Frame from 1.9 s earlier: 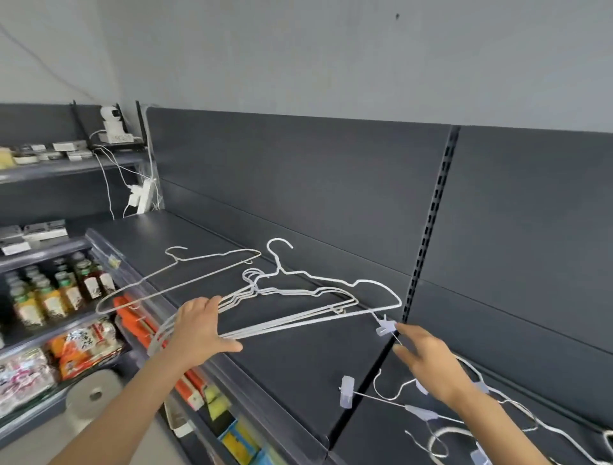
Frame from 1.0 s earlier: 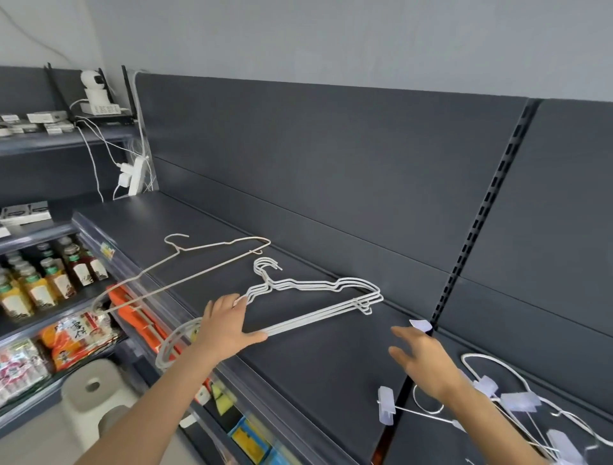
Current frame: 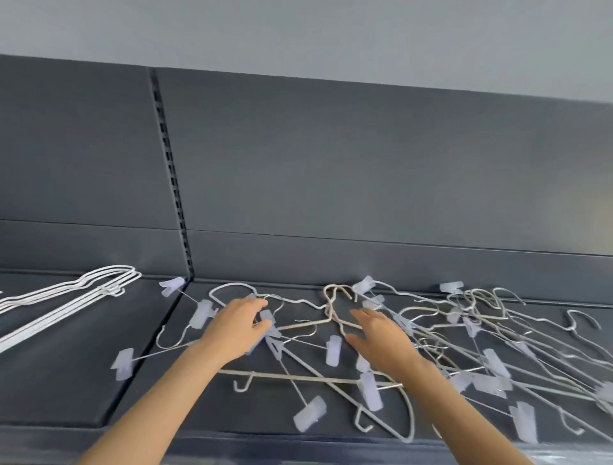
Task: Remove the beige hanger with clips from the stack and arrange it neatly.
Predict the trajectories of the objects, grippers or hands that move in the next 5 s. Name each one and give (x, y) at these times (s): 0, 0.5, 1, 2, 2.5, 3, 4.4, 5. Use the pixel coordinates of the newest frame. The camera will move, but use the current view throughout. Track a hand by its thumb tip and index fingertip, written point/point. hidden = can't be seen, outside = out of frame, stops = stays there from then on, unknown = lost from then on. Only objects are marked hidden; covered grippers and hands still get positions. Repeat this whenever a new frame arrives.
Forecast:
white wire hanger: (484, 343) (484, 343) (484, 343) (503, 317) (505, 310) (477, 306) (487, 314) (471, 317)
wire hanger with translucent clips: (471, 328) (471, 328) (471, 328) (433, 285) (401, 287) (401, 275) (334, 285) (332, 290)
left hand: (268, 314)/(266, 298) (367, 327)/(365, 314) (431, 319)/(429, 315) (421, 290)/(421, 300) (387, 291)/(391, 294) (387, 288)/(395, 293) (325, 284)/(328, 294) (409, 349)/(402, 275)
right hand: (346, 330)/(350, 306) (459, 348)/(454, 337) (536, 359)/(537, 362) (559, 334)/(551, 335) (564, 331)/(557, 333) (533, 325)/(527, 329) (551, 335)/(545, 335) (520, 327)/(515, 329)

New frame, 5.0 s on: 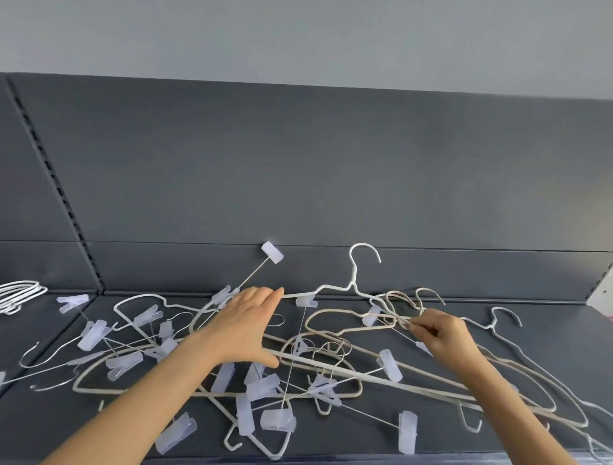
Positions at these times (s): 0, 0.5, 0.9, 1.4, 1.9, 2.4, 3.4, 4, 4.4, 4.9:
white wire hanger: (350, 321) (200, 316) outside outside outside outside hidden hidden hidden hidden
left hand: (283, 358)/(285, 279) (142, 396)/(128, 307) outside outside outside outside (305, 343)/(301, 320) (397, 339)/(389, 320) (380, 325)/(374, 314) (368, 322)/(364, 313)
right hand: (409, 328)/(404, 331) (276, 298)/(270, 288) (111, 314)/(113, 292) outside outside (12, 343)/(33, 318) (393, 364)/(402, 330) (486, 367)/(483, 347) (467, 346)/(474, 341) (456, 343)/(455, 343)

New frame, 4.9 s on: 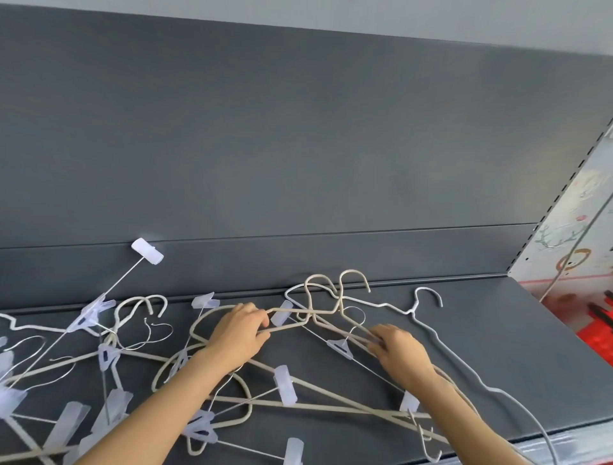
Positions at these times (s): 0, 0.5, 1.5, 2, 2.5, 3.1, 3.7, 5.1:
pair of beige hangers: (321, 353) (344, 319) (350, 296) (346, 312) (334, 295) (334, 284) (330, 285) (339, 309)
wire hanger with translucent clips: (178, 365) (178, 365) (239, 352) (240, 357) (236, 351) (233, 358) (235, 350) (234, 379)
left hand: (271, 324)/(271, 313) (269, 297)/(264, 274) (232, 318)/(232, 313) (241, 333)/(242, 339) (246, 324)/(252, 323) (250, 330)/(259, 329) (250, 318)/(257, 314) (262, 350)/(259, 341)
right hand: (368, 339)/(368, 338) (396, 305)/(392, 304) (397, 302)/(389, 297) (397, 310)/(395, 322) (384, 296)/(379, 305) (384, 277)/(378, 283) (378, 279)/(374, 287) (383, 291)/(387, 309)

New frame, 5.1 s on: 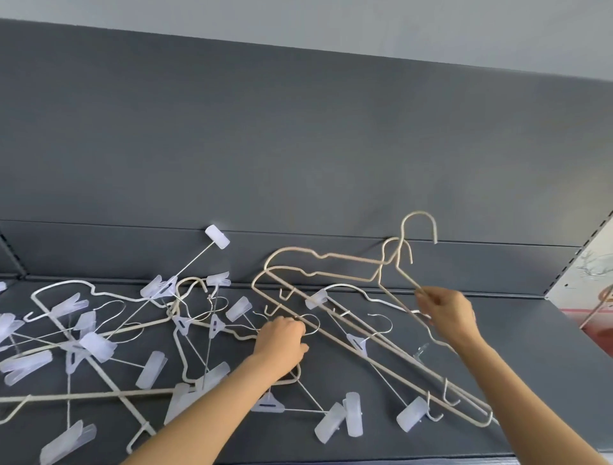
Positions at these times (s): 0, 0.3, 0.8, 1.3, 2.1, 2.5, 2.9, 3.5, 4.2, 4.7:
pair of beige hangers: (375, 309) (369, 332) (380, 309) (421, 305) (381, 332) (232, 319) outside outside outside outside
wire hanger with translucent clips: (281, 357) (273, 355) (267, 359) stops
left hand: (303, 337)/(299, 330) (287, 326)/(294, 326) (279, 327)/(286, 329) (329, 350)/(324, 278) (334, 292)/(325, 285) (181, 282)/(171, 295) outside outside outside outside
right hand: (420, 295)/(423, 312) (402, 312)/(398, 318) (411, 301)/(409, 309) (452, 298)/(449, 305) (409, 312)/(410, 319) (302, 278)/(304, 248) (75, 289)/(86, 267) outside outside outside

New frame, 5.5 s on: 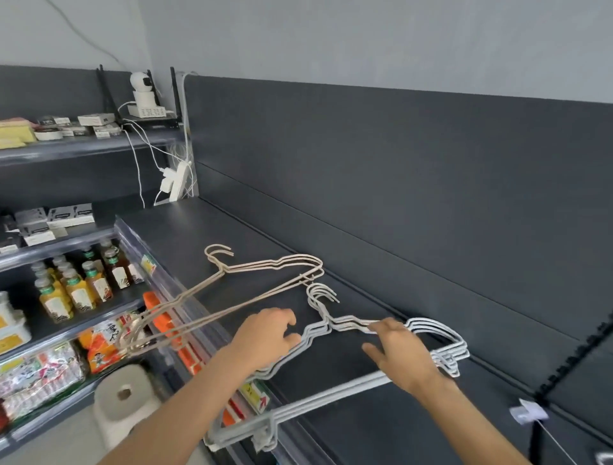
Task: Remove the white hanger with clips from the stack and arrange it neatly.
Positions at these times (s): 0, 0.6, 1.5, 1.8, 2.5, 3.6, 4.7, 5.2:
white wire hanger: hidden hidden hidden hidden hidden hidden outside (414, 381)
left hand: (300, 329)/(296, 315) outside unknown
right hand: (363, 337)/(367, 320) outside unknown

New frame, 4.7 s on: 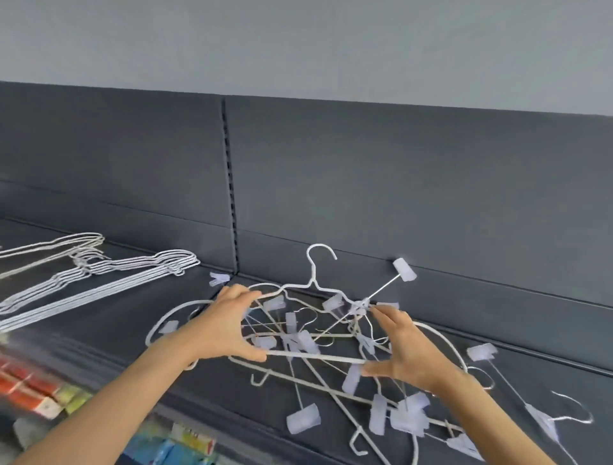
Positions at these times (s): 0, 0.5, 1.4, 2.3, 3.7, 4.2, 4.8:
white wire hanger: (311, 314) (112, 273) (95, 281) (105, 277) stops
wire hanger with translucent clips: (358, 308) (358, 308) (358, 308) (358, 308) (365, 300) (417, 331) (439, 368)
wire hanger with translucent clips: (287, 340) hidden hidden hidden (291, 318) (294, 318) (300, 329)
left hand: (272, 353)/(266, 283) (72, 307)/(58, 265) (61, 296)/(35, 275) (201, 286)/(210, 278) (282, 310)/(292, 308) (283, 314)/(281, 314) (285, 325)/(293, 324)
right hand: (353, 367)/(365, 298) (179, 297)/(196, 265) (161, 287)/(179, 268) (251, 312)/(263, 296) (362, 298)/(364, 316) (419, 326)/(422, 339) (380, 351)/(383, 361)

